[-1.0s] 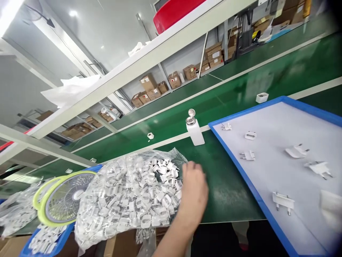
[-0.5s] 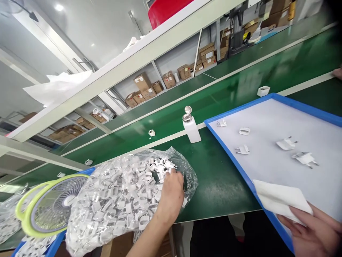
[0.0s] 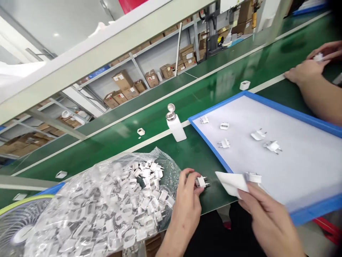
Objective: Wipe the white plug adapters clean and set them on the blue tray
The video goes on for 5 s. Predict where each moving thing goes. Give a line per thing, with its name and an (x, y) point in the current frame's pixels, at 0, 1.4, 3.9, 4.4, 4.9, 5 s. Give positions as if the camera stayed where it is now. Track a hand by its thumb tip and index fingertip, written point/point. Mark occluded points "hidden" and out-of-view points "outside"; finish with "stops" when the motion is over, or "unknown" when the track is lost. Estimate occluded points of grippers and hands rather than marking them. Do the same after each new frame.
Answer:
white wiping cloth: (232, 183) (205, 178) hidden (275, 170) (231, 207) (239, 206)
white plug adapter: (201, 182) (200, 184) (215, 203) (212, 197) (205, 189) (206, 184)
left hand: (191, 186)/(201, 177) (193, 187)/(203, 179) (224, 214)/(225, 202) (213, 201)/(216, 190) (207, 194)/(199, 182) (206, 193)/(202, 179)
right hand: (236, 190)/(233, 189) (210, 191)/(206, 201) unknown

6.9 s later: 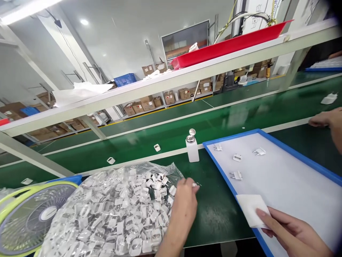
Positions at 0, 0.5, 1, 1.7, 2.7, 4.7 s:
white wiping cloth: (253, 210) (248, 202) (226, 201) (212, 212) (214, 226) (264, 238)
white plug adapter: (194, 186) (214, 209) (210, 210) (206, 210) (200, 208) (221, 232)
left hand: (192, 187)/(196, 189) (209, 192)/(208, 189) (201, 213)/(212, 206) (199, 210)/(211, 207) (205, 214)/(203, 202) (225, 239)/(226, 238)
right hand: (257, 212)/(247, 208) (250, 208)/(244, 205) (231, 214)/(224, 215) (218, 226)/(210, 228) (213, 230)/(203, 229) (255, 256)/(254, 250)

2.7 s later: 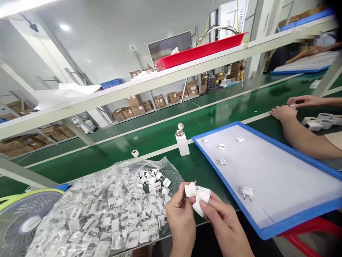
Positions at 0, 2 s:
white wiping cloth: (201, 200) (240, 199)
white plug adapter: (190, 189) (206, 200)
left hand: (194, 193)/(193, 184) (208, 202)/(211, 205)
right hand: (201, 202)/(193, 205) (234, 215)/(232, 209)

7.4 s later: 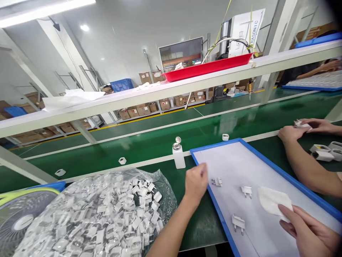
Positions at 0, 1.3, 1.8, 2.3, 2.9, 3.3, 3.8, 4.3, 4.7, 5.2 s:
white wiping cloth: (274, 202) (200, 159) (199, 160) (197, 162) (197, 162) (199, 158) (198, 165) (185, 182) (191, 191) (201, 204)
left hand: (204, 169)/(207, 168) (177, 164)/(183, 152) (175, 162)/(182, 151) (174, 161)/(183, 150) (174, 162)/(183, 150) (182, 167)/(183, 156) (186, 160)/(180, 149) (167, 191)/(170, 179) (150, 210)/(155, 196) (152, 200)/(157, 192)
right hand: (269, 207)/(273, 202) (202, 153)/(199, 151) unknown

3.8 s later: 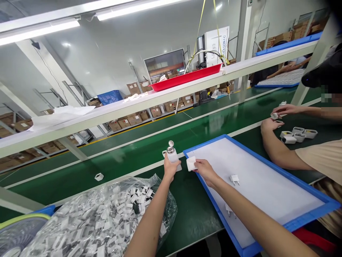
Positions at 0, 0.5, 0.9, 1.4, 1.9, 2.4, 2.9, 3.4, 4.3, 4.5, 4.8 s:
white wiping cloth: (191, 163) (181, 182) (187, 188) (198, 199) (198, 193) (191, 204) (189, 203) (193, 204) (208, 200) (200, 198) (209, 200)
white plug adapter: hidden hidden hidden hidden (185, 205) (187, 207) (186, 205) (184, 202) (187, 197) (193, 198) (214, 163)
left hand: (180, 161)/(173, 152) (165, 193)/(166, 181) (151, 215)/(154, 201) (151, 204)/(156, 196) (191, 213)/(189, 216) (182, 214)/(193, 209) (183, 211)/(192, 206) (188, 209)/(190, 205) (192, 205)/(195, 208) (201, 204)/(204, 210) (217, 169)/(216, 164)
right hand: (189, 160)/(189, 158) (181, 181)/(180, 177) (190, 186)/(186, 185) (201, 199)/(203, 196) (198, 190)/(196, 192) (195, 216)/(185, 204) (192, 208)/(186, 210) (193, 205)/(189, 216) (212, 213)/(208, 208) (206, 211)/(198, 207) unknown

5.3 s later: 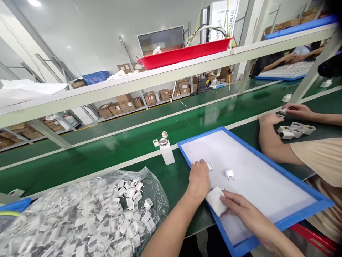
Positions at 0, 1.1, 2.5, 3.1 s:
white wiping cloth: (216, 201) hidden (191, 207) (180, 214)
white plug adapter: (209, 166) (217, 150) (217, 150) hidden
white plug adapter: hidden (139, 200) (183, 212) (182, 203)
left hand: (203, 173)/(206, 168) (148, 210)/(153, 200) (177, 216)/(184, 208) (185, 209)/(188, 209)

